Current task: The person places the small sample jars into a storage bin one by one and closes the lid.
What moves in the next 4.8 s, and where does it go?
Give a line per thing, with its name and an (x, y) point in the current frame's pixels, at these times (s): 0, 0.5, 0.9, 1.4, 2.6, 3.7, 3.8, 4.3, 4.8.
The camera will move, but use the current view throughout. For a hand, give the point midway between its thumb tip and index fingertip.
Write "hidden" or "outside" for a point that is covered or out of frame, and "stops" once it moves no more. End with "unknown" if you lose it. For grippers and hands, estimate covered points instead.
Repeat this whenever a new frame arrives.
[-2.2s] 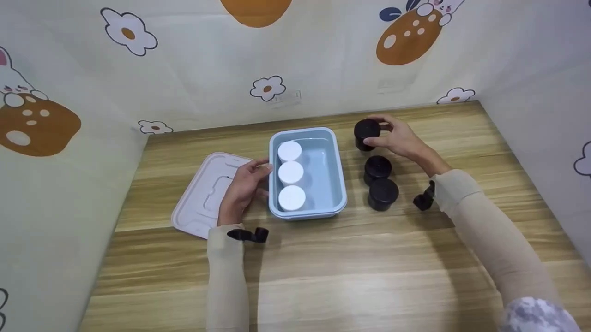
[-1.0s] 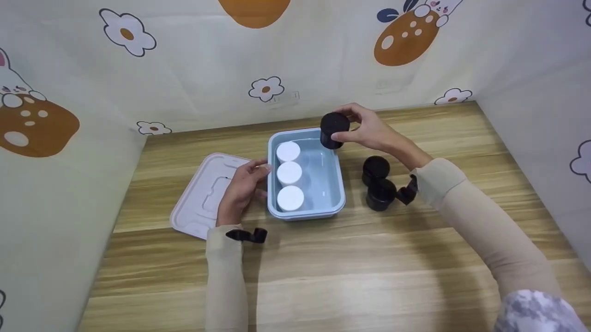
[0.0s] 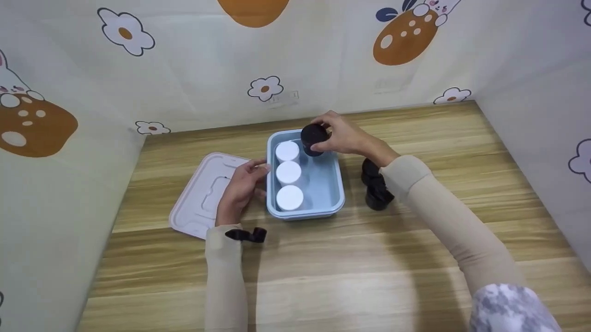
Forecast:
black sample jar: (314, 139) (311, 145) (310, 148) (311, 151) stops
right hand: (308, 141) (304, 147) (303, 151) (305, 152) (326, 148) (374, 152) (376, 153) (379, 168) (375, 170)

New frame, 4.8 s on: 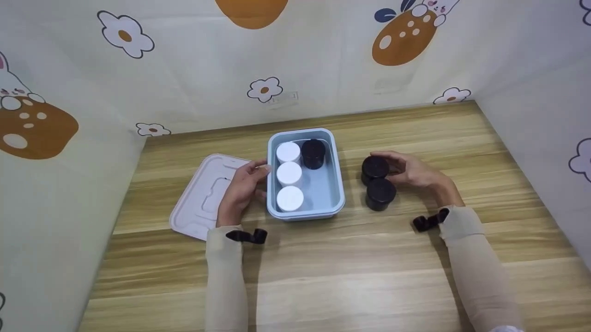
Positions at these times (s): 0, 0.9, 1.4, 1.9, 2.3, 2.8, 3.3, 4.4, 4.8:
black sample jar: (374, 169) (375, 164) (376, 155) (373, 151) (371, 149) (352, 150) (331, 148) (315, 165) (315, 170)
right hand: (375, 171) (373, 167) (375, 158) (372, 151) (365, 148) (346, 151) (327, 148) (311, 168) (311, 173)

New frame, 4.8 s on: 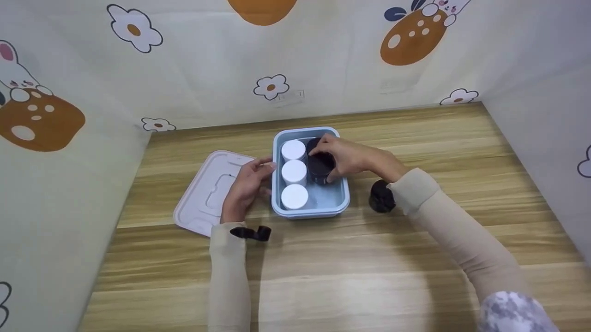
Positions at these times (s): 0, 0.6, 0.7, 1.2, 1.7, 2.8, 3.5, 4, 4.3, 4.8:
black sample jar: (381, 197) (381, 197) (381, 197) (381, 197) (381, 197) (381, 197) (384, 196) (384, 196) (382, 190) (374, 176)
right hand: (316, 171) (317, 174) (317, 174) (316, 171) (326, 161) (378, 188) (378, 195) (379, 196) (378, 192) (367, 177)

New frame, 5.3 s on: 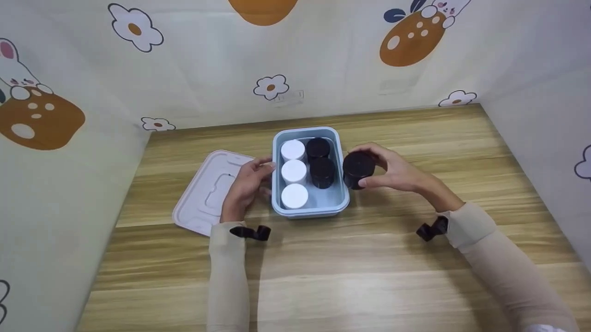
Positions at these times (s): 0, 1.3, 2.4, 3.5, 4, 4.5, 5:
black sample jar: (358, 170) (326, 181) (323, 190) stops
left hand: (272, 164) (272, 164) (271, 164) (251, 168) (213, 176) (181, 181) (184, 189)
right hand: (351, 171) (319, 183) (318, 195) (307, 169) (274, 186) (243, 216) (250, 206)

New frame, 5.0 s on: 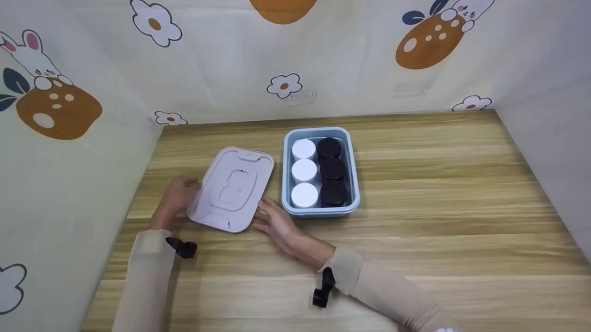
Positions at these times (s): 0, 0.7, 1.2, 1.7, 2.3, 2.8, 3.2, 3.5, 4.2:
white plastic bin lid: (232, 189) (230, 182) (234, 181) (240, 181) (256, 169) (278, 160) (298, 157) (313, 158) (321, 169)
left hand: (195, 184) (194, 180) (207, 178) (226, 178) (267, 179) (237, 164) (255, 162) (270, 158) (283, 164)
right hand: (259, 203) (253, 199) (231, 166) (231, 154) (263, 152) (299, 141) (328, 139) (340, 142) (347, 158)

